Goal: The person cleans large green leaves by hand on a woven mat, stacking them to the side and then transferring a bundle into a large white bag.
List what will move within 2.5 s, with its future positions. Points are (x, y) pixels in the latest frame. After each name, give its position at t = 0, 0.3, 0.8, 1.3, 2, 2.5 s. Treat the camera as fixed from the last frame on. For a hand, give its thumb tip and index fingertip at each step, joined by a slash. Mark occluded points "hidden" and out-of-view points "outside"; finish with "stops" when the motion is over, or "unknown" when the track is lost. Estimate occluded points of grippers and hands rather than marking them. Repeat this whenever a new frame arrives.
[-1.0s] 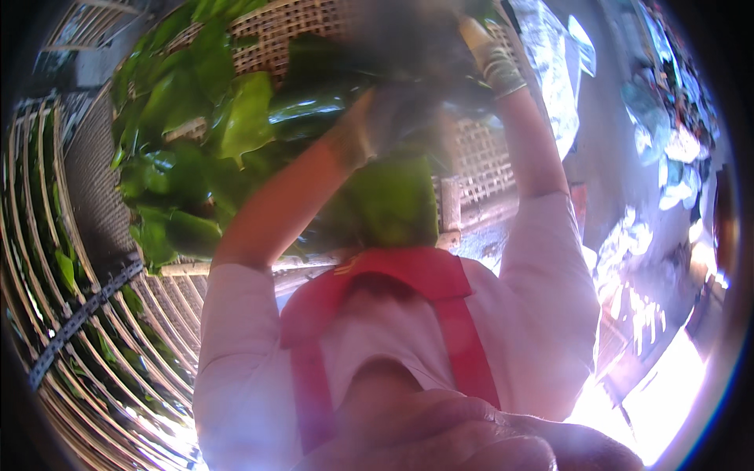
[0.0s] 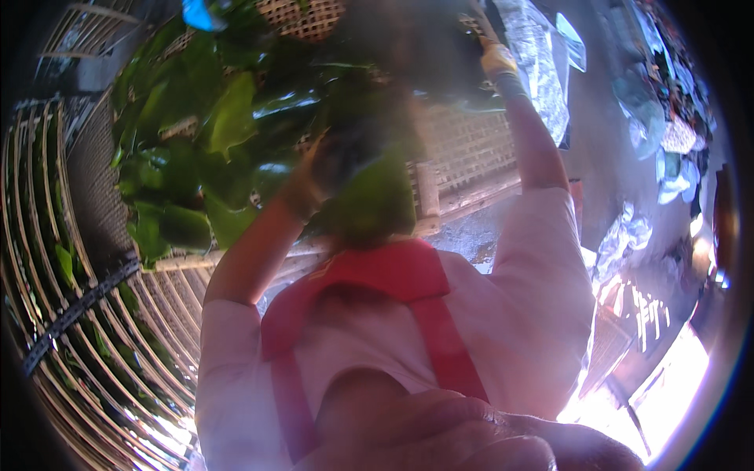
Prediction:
large green leaf: hidden hidden hidden hidden (500, 29) (444, 45)
left hand: (352, 130)/(373, 120) (350, 134)/(373, 124) (320, 142)/(346, 130) (310, 153)/(333, 141) (297, 162)/(313, 152) (220, 242)/(217, 227)
right hand: (485, 45)/(479, 29) (484, 52)/(477, 44) (484, 30)/(474, 26) (494, 35)/(481, 33) (516, 23)/(510, 13) (495, 115)/(492, 101)

